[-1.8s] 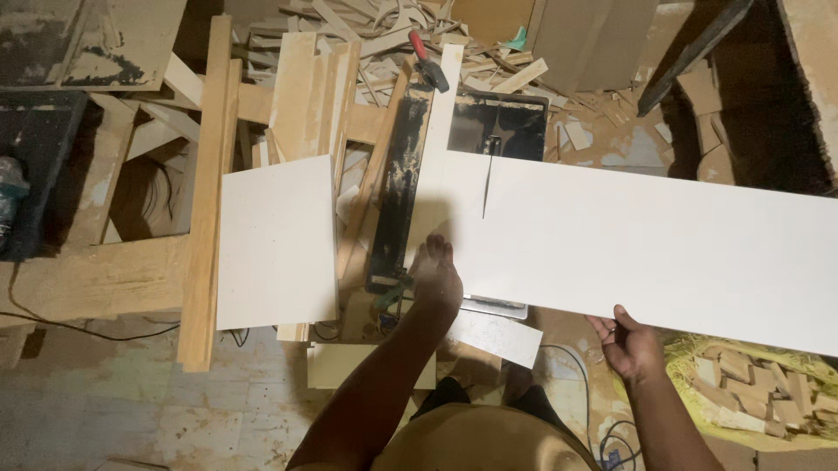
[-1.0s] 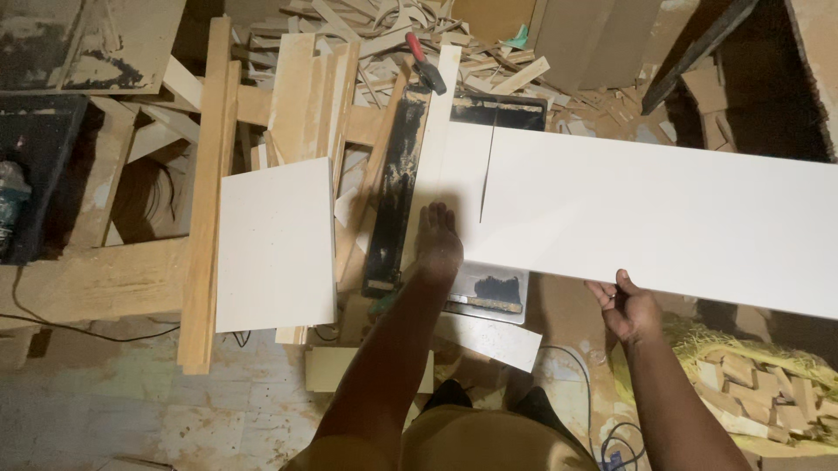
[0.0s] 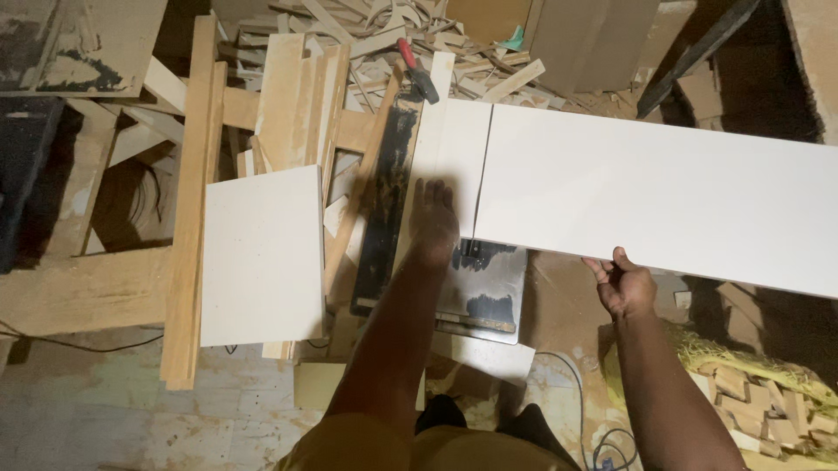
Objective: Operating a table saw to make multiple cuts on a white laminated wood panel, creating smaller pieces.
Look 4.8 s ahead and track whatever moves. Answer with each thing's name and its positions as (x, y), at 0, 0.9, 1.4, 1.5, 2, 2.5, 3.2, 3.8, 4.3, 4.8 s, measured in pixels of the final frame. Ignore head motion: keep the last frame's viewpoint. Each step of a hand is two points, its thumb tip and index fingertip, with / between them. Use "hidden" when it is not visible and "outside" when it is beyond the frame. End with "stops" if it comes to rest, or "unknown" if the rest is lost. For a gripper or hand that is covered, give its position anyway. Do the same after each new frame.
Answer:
large white laminated panel: (661, 196) hidden hidden hidden (667, 419) (622, 395) (612, 388) (613, 371) (615, 357) (617, 335)
white laminated strip: (461, 167) (474, 95) (378, 152) (315, 248) (340, 388) (327, 400) stops
left hand: (445, 225)/(448, 192) (463, 128)/(465, 104) (281, 154)/(284, 144) (207, 236)/(218, 224) (282, 401)/(273, 361) (400, 405)/(398, 367) (417, 406)/(408, 363) (415, 393)/(419, 360) (423, 380)/(421, 345) (425, 359)/(424, 325)

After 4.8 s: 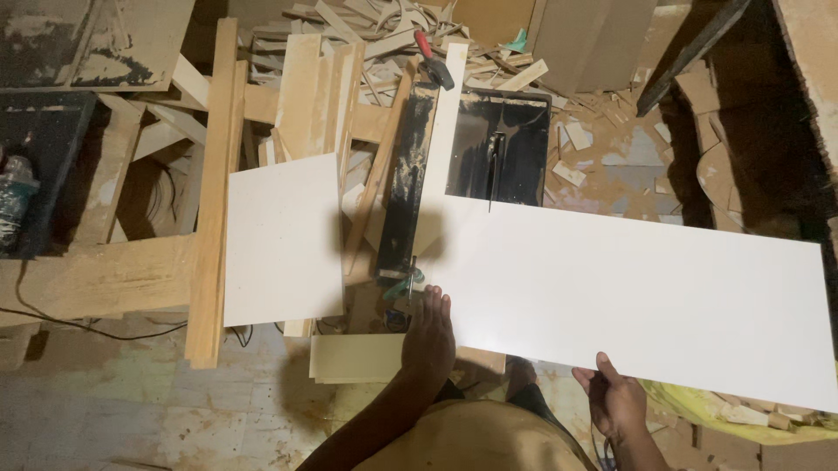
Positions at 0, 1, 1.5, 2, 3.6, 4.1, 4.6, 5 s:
large white laminated panel: (631, 298) (630, 239) (631, 215) (633, 196) hidden hidden hidden (641, 378)
white laminated strip: hidden hidden hidden hidden (487, 80) (448, 77) (312, 357) (371, 354)
left hand: (446, 328)/(445, 295) (451, 263)/(450, 239) (427, 250)/(444, 213) (444, 229)/(457, 197) (476, 122)/(478, 95) (388, 108)/(376, 78) (238, 370)/(242, 356) (308, 358)/(296, 356)
right hand: (601, 354)/(598, 371) (595, 297)/(592, 296) (599, 268)/(593, 269) (600, 248)/(593, 249) unknown

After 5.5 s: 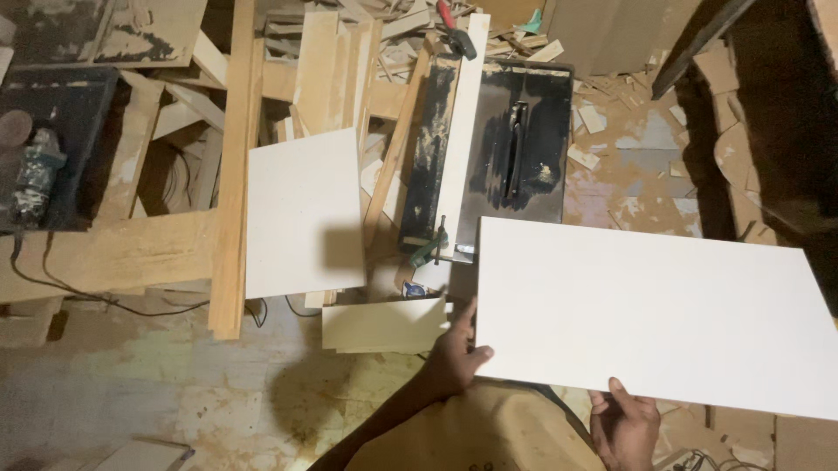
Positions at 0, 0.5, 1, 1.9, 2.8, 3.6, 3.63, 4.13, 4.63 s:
large white laminated panel: (648, 315) (636, 306) (626, 298) (624, 270) (624, 230) (628, 193) (628, 192) (628, 170) (635, 153)
left hand: (492, 351)/(475, 298) (460, 337)/(452, 298) (479, 352)/(459, 300) (465, 307)/(460, 271) (467, 265)/(466, 235) (446, 234)/(468, 200) (445, 234)/(469, 198) (452, 215)/(470, 178) (469, 198)/(474, 161)
right hand: (610, 380)/(612, 411) (648, 374)/(644, 396) (631, 360)/(624, 381) (627, 335)/(623, 352) (625, 292)/(624, 299) (628, 254)/(621, 256) (628, 252)/(621, 254) (631, 234)/(624, 234) (634, 214)/(627, 214)

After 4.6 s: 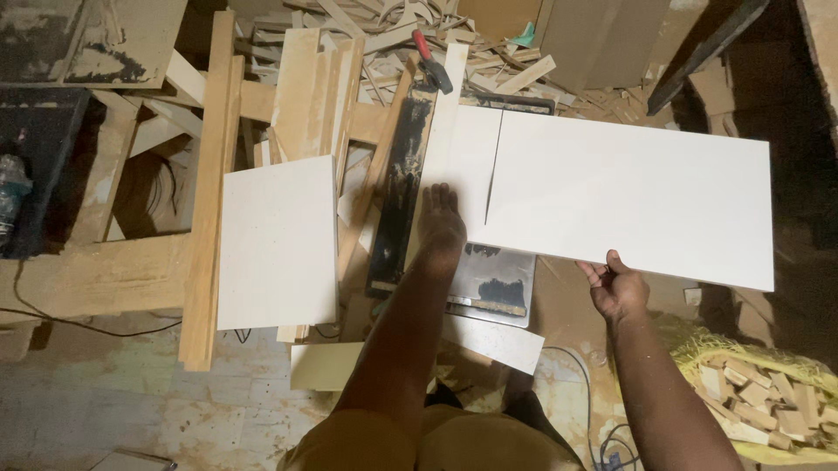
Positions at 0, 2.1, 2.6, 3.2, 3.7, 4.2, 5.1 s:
large white laminated panel: (615, 195) hidden hidden (590, 366) (570, 362) (566, 345) (565, 317)
white laminated strip: hidden (361, 144) (331, 368) stops
left hand: (444, 234)/(451, 195) (273, 165)/(273, 153) (273, 399)/(268, 361) (401, 384)/(402, 353) (418, 389)/(417, 349) (416, 371)/(421, 342) (427, 350)/(427, 318)

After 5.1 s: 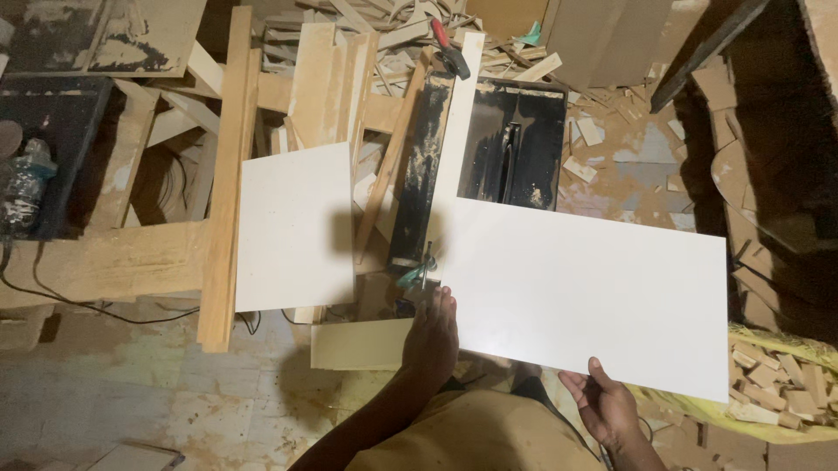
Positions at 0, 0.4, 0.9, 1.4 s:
large white laminated panel: (585, 296) (585, 278) (588, 253) (586, 228)
left hand: (451, 328)/(451, 297) (455, 308)/(450, 280) (458, 291)/(451, 262) (463, 259)/(460, 238)
right hand: (592, 360)/(584, 368) (594, 343)/(584, 351) (595, 316)/(583, 321) (594, 288)/(583, 290)

